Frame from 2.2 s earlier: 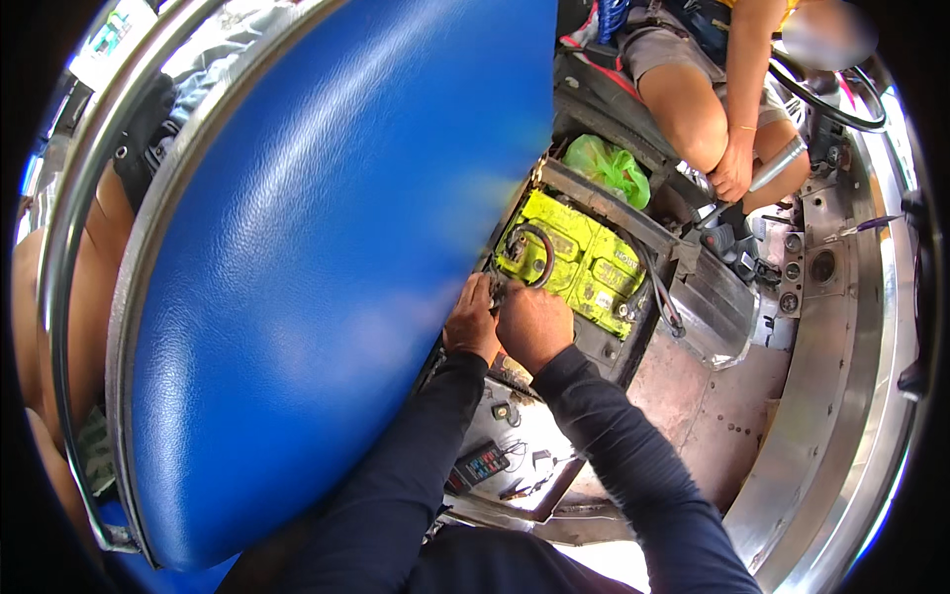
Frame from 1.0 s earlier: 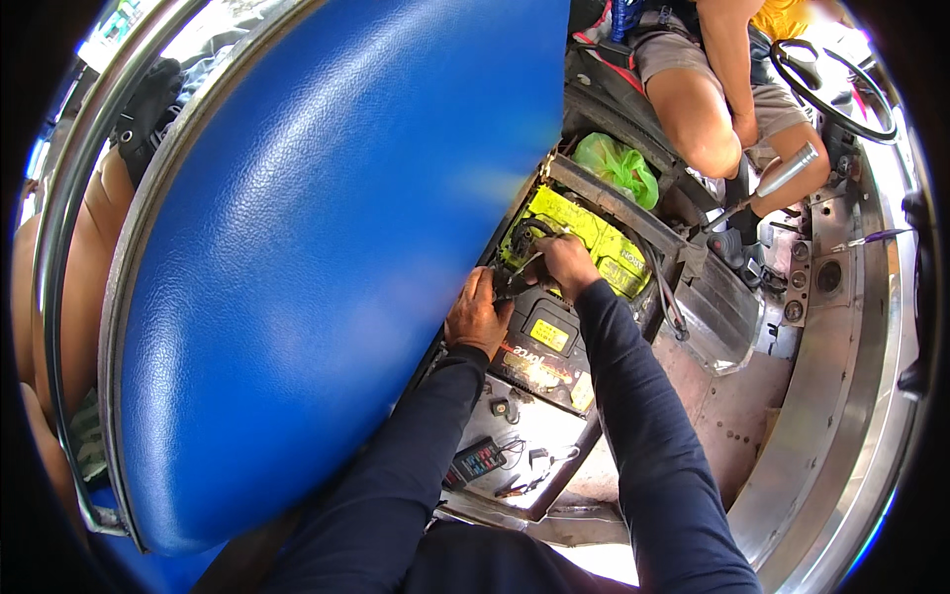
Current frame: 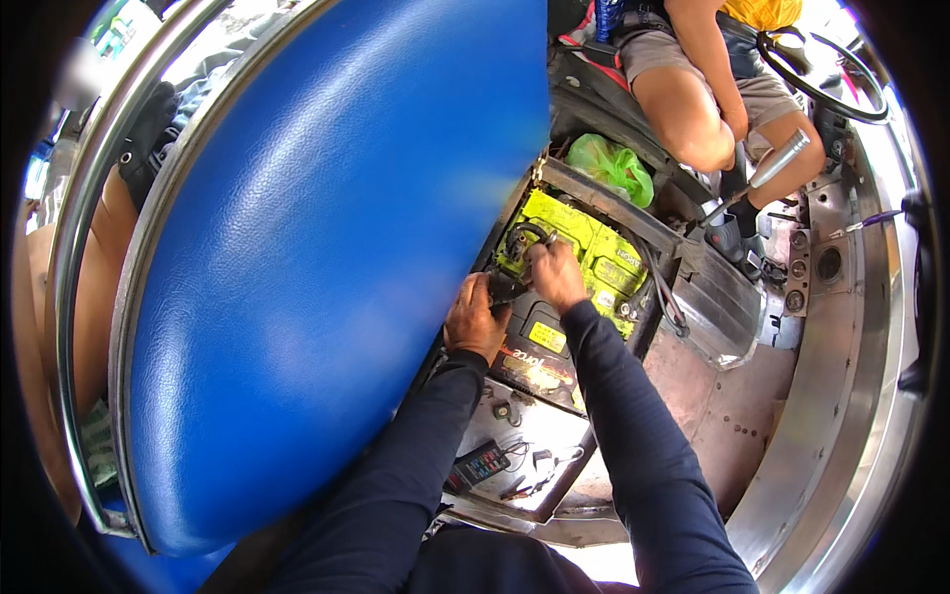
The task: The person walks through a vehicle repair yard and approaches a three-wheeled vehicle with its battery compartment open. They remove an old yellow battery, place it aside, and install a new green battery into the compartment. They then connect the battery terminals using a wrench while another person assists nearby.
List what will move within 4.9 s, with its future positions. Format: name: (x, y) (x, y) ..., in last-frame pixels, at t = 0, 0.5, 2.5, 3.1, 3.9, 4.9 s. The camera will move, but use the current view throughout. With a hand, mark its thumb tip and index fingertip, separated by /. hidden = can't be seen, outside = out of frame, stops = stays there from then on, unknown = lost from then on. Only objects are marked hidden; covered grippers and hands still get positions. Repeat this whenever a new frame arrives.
silver wrench: (536, 258) (523, 261) (504, 299) (537, 263) (527, 259) (533, 264)
left hand: (503, 306)/(485, 276) (504, 304)/(487, 274) (484, 312)/(477, 300) (502, 308)/(481, 278) (508, 306)/(490, 277) (513, 302)/(490, 272)
right hand: (531, 248)/(529, 259) (518, 254)/(519, 262) (502, 312)/(508, 296) (535, 248)/(542, 257) (534, 231)/(533, 248) (524, 259)/(534, 256)

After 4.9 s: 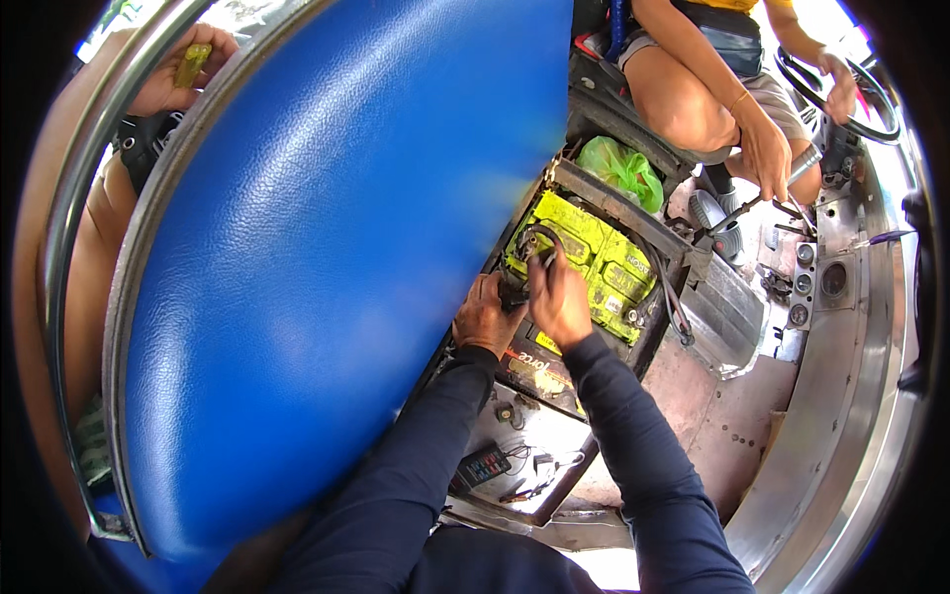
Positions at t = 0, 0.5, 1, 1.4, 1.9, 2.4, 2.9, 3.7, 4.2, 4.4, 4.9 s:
silver wrench: (543, 267) (541, 286) (525, 269) (525, 275) (534, 282) (502, 278) (501, 273) (499, 286) (516, 275) (523, 279) (554, 255)
red and black battery link cable: (549, 233) (546, 234) (545, 286) (544, 291) (545, 235) (549, 238) (545, 238) (546, 239) (553, 234) (558, 235) (562, 223)
left hand: (520, 304)/(498, 272) (514, 303)/(492, 279) (513, 303)/(494, 280) (511, 307)/(496, 279) (510, 308)/(492, 279) (498, 305)/(483, 292) (492, 309)/(484, 294) (491, 310)/(486, 298) (507, 307)/(498, 293) (527, 317)/(504, 307) (567, 303)/(551, 301)
right hand: (535, 261)/(545, 259) (561, 294)/(560, 272) (532, 274)/(529, 270) (528, 280)/(530, 276) (540, 287)/(545, 280) (506, 300)/(517, 294) (503, 294)/(516, 296) (504, 301)/(513, 302) (518, 296)/(523, 296) (524, 299)/(537, 298) (576, 267)/(576, 256)

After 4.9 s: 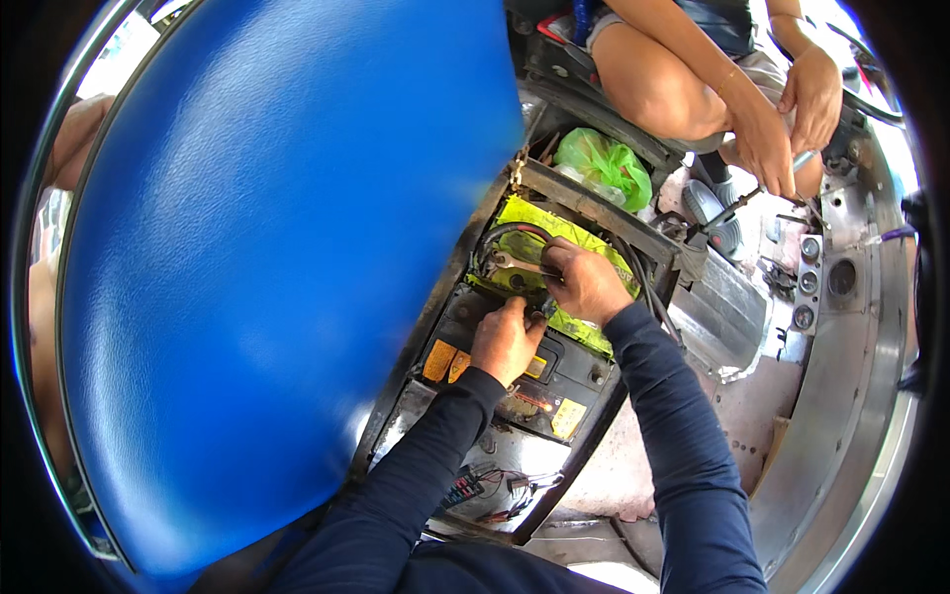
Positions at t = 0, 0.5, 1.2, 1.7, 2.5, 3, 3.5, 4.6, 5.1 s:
black car battery with orange labels: (531, 374) (531, 374) (531, 374) (531, 374) (514, 366) (515, 361) (518, 363) (572, 425) (690, 514)
silver wrench: (524, 266) (591, 444) hidden hidden hidden hidden hidden hidden hidden
left hand: (542, 317)/(525, 314) (529, 322)/(512, 325) (492, 376)/(494, 356) (544, 302)/(551, 285) (496, 375)/(494, 358) (524, 367)/(530, 335) (533, 383)/(539, 343) (584, 485)/(587, 399) (729, 559)/(769, 501)
right hand: (549, 278)/(549, 266) (587, 463)/(592, 455) (590, 399)/(595, 384) (540, 350)/(546, 339) (496, 389)/(507, 383) (504, 387)/(506, 383) (507, 404)/(504, 393) (537, 494)/(536, 474) (667, 572)/(667, 549)

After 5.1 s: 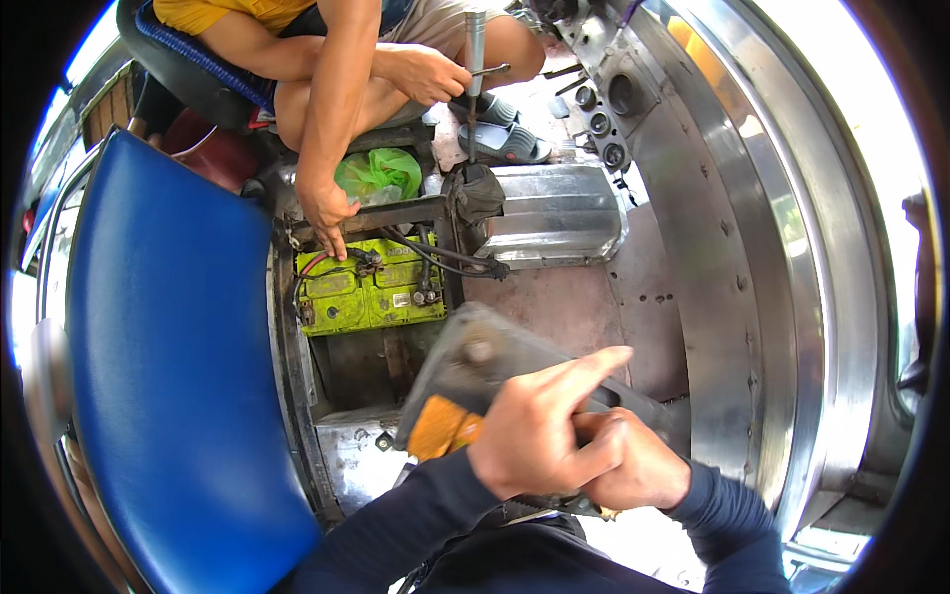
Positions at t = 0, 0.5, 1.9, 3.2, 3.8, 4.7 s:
black car battery with orange labels: (520, 408) (615, 364) (594, 338) stops
jumper cable with red clamps: hidden hidden (566, 560) (556, 550) (546, 553) (571, 534)
left hand: (615, 430)/(620, 349) (600, 382)/(604, 343) (502, 532)/(518, 497) (516, 502)/(498, 490) (518, 506)/(500, 491) (496, 507)/(482, 486)
right hand: (576, 470)/(562, 448) (620, 366)/(620, 368) outside (562, 496)/(578, 491) (577, 530)/(602, 526) (488, 527)/(495, 529)

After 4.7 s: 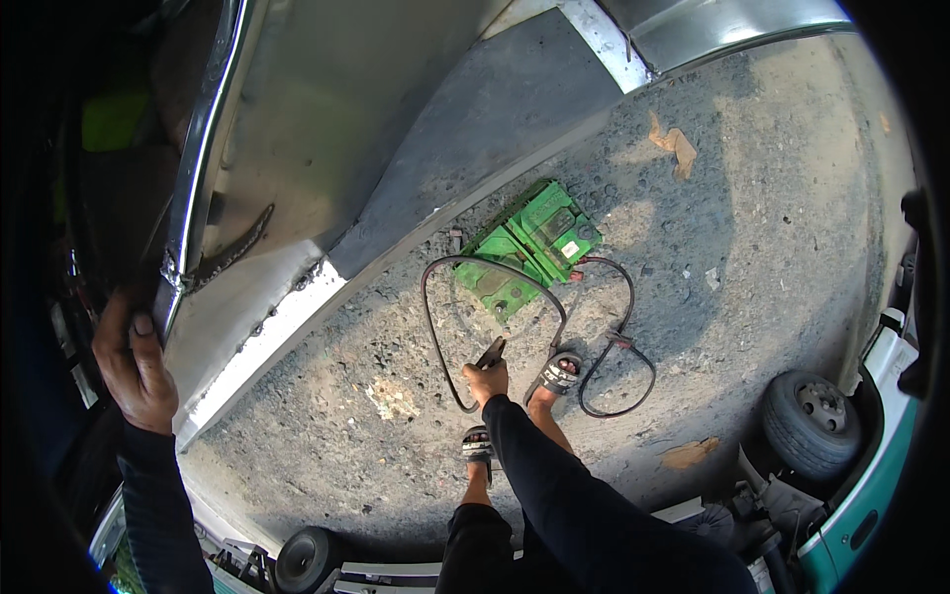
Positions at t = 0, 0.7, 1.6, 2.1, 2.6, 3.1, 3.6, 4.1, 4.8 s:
green car battery: (527, 251) (527, 251) (527, 247) (529, 247) (525, 243) (531, 320) (548, 394) outside hidden
jumper cable with black clamps: (468, 260) (605, 393) (654, 299) (654, 299) (654, 299) (654, 299) (654, 299) (654, 299) hidden
left hand: (135, 323)/(128, 283) (135, 305)/(135, 290) (149, 311)/(158, 274) (158, 312)/(159, 284) (167, 317)/(161, 293) (227, 297)/(203, 276) (312, 371)/(260, 283) outside unknown
right hand: (471, 362)/(489, 362) (717, 342)/(731, 334) (516, 267)/(540, 237) (521, 261)/(536, 259) (513, 263)/(522, 269) (523, 337)/(537, 341) (559, 412)/(564, 416) outside unknown

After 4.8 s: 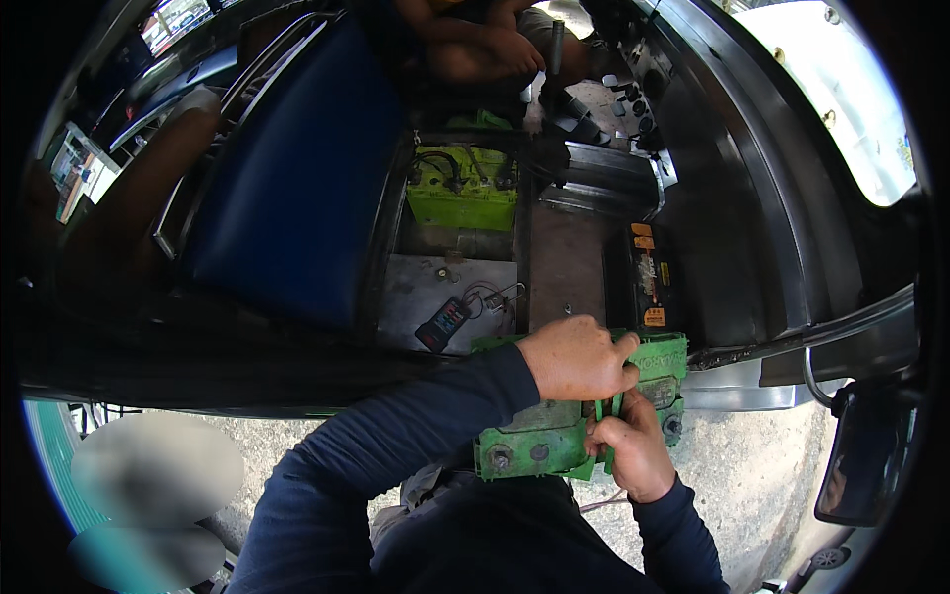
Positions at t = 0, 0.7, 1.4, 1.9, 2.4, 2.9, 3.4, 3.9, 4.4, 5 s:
green car battery: (582, 407) (531, 198) (462, 186) (458, 167) (454, 184) (460, 216) (456, 236) stops
left hand: (604, 381)/(608, 369) (528, 196)/(538, 188) (467, 202)/(475, 197) (456, 179)/(475, 174) (448, 192)/(470, 177) (451, 221)/(472, 206) (429, 188)/(443, 166) (394, 259)/(390, 237) (402, 302)/(393, 277) (409, 302)/(399, 277)
right hand: (595, 430)/(591, 403) (517, 220)/(519, 213) (447, 232)/(447, 237) (442, 183)/(437, 190) (434, 204)/(438, 209) (442, 236)/(448, 239) (443, 236)/(448, 252) (588, 297)/(591, 288) (590, 410)/(601, 406) (599, 413)/(612, 408)

